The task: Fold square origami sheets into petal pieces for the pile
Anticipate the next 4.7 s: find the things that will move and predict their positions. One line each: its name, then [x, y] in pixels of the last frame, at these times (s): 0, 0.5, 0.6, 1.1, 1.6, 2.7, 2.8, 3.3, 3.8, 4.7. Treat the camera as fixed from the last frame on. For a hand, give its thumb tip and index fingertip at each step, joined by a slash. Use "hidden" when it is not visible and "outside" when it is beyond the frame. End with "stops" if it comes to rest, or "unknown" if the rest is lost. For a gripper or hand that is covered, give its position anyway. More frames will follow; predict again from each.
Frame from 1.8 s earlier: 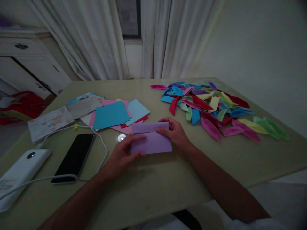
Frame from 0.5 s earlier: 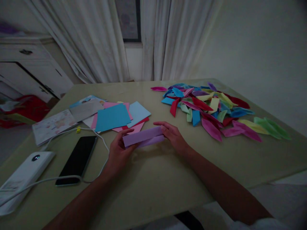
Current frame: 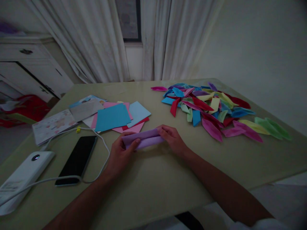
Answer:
purple origami sheet: [144, 139] [145, 139] [146, 138] [146, 136] [146, 135] [149, 137] [149, 137] [149, 136] [147, 133] [148, 132]
left hand: [141, 139]/[136, 135] [140, 137]/[138, 139] [141, 138]/[138, 138] [141, 137]/[139, 136] [140, 137]/[138, 135] [141, 140]/[141, 137] [142, 142]/[143, 138] [143, 141]/[142, 141] [140, 136]/[139, 139] [137, 136]/[137, 143]
right hand: [155, 130]/[157, 136] [155, 130]/[155, 136] [154, 131]/[155, 135] [154, 133]/[155, 132] [155, 131]/[156, 130] [159, 126]/[160, 128] [159, 126]/[159, 128] stops

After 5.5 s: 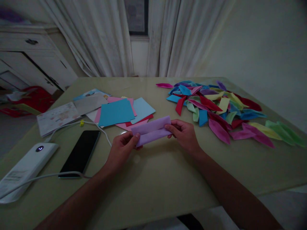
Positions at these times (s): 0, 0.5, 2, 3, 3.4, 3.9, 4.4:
purple origami sheet: [152, 131] [153, 130] [162, 136] [158, 135] [157, 140] [156, 158] [167, 131]
left hand: [142, 134]/[141, 141] [143, 134]/[141, 142] [151, 141]/[149, 148] [144, 139]/[146, 134] [151, 148]/[151, 136] [161, 157]/[163, 165] [152, 148]/[150, 141]
right hand: [164, 125]/[164, 126] [166, 124]/[165, 126] [162, 132]/[157, 133] [171, 124]/[169, 123] [165, 131]/[164, 124] [151, 149]/[143, 148] [175, 116]/[169, 122]

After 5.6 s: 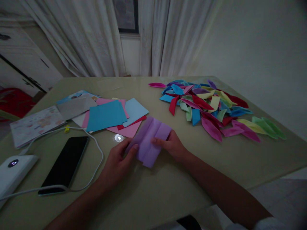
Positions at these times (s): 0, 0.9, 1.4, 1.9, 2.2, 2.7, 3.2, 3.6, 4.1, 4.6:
purple origami sheet: [151, 141] [140, 139] [146, 140] [146, 140] [146, 140] [145, 139] [145, 139] [145, 140] [147, 140] [150, 147]
left hand: [140, 145]/[141, 142] [133, 141]/[131, 133] [137, 149]/[144, 145] [143, 158]/[146, 154] [146, 160]/[146, 155] [143, 159]/[149, 158] [145, 166]/[150, 161] [146, 166]/[150, 162] [146, 167]/[151, 161] [145, 163]/[153, 155]
right hand: [150, 139]/[150, 134] [145, 160]/[146, 155] [150, 158]/[148, 159] [152, 155]/[152, 155] [152, 155]/[153, 154] [151, 154]/[155, 153] [151, 154]/[154, 152] [153, 155]/[154, 149] [155, 152]/[156, 147] [156, 146]/[156, 130]

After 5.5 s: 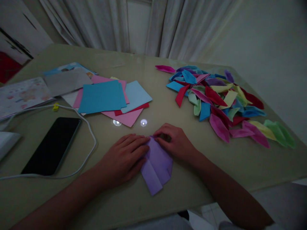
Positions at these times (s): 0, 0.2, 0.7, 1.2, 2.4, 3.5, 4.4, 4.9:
purple origami sheet: [156, 164] [156, 163] [156, 164] [156, 164] [156, 164] [156, 164] [156, 163] [154, 155]
right hand: [156, 139]/[153, 138] [156, 140]/[152, 140] [156, 142]/[152, 141] [157, 143]/[154, 144] [157, 143]/[155, 144] [163, 144]/[154, 143] [168, 141]/[161, 142] [163, 137]/[164, 137]

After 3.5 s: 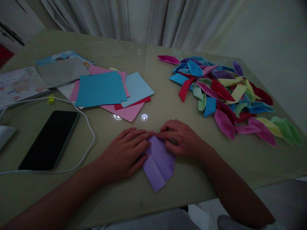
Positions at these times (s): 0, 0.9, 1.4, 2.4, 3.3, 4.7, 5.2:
purple origami sheet: [157, 160] [158, 159] [156, 151] [149, 133] [148, 131] stops
left hand: [147, 155]/[151, 147] [147, 155]/[151, 146] [149, 158]/[148, 149] [149, 158]/[153, 154] [147, 148]/[148, 148] [148, 158]/[152, 154] [147, 159]/[149, 156]
right hand: [165, 140]/[156, 139] [170, 137]/[163, 138] [165, 133]/[167, 133] [162, 132]/[160, 130] [157, 150]/[159, 148] [160, 156]/[162, 158] [160, 156]/[164, 158]

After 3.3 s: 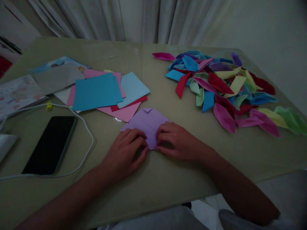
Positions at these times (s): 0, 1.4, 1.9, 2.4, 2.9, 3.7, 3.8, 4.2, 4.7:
left hand: [146, 148]/[147, 147] [147, 157]/[151, 153] [146, 158]/[148, 155] [141, 149]/[143, 141] [147, 154]/[151, 148] [147, 156]/[150, 150] stops
right hand: [156, 149]/[158, 147] [160, 154]/[162, 156] [160, 154]/[165, 156] [165, 140]/[165, 141] [167, 132]/[158, 126] [153, 145]/[155, 144] [153, 144]/[156, 143] [152, 143]/[156, 142] [151, 144]/[157, 139]

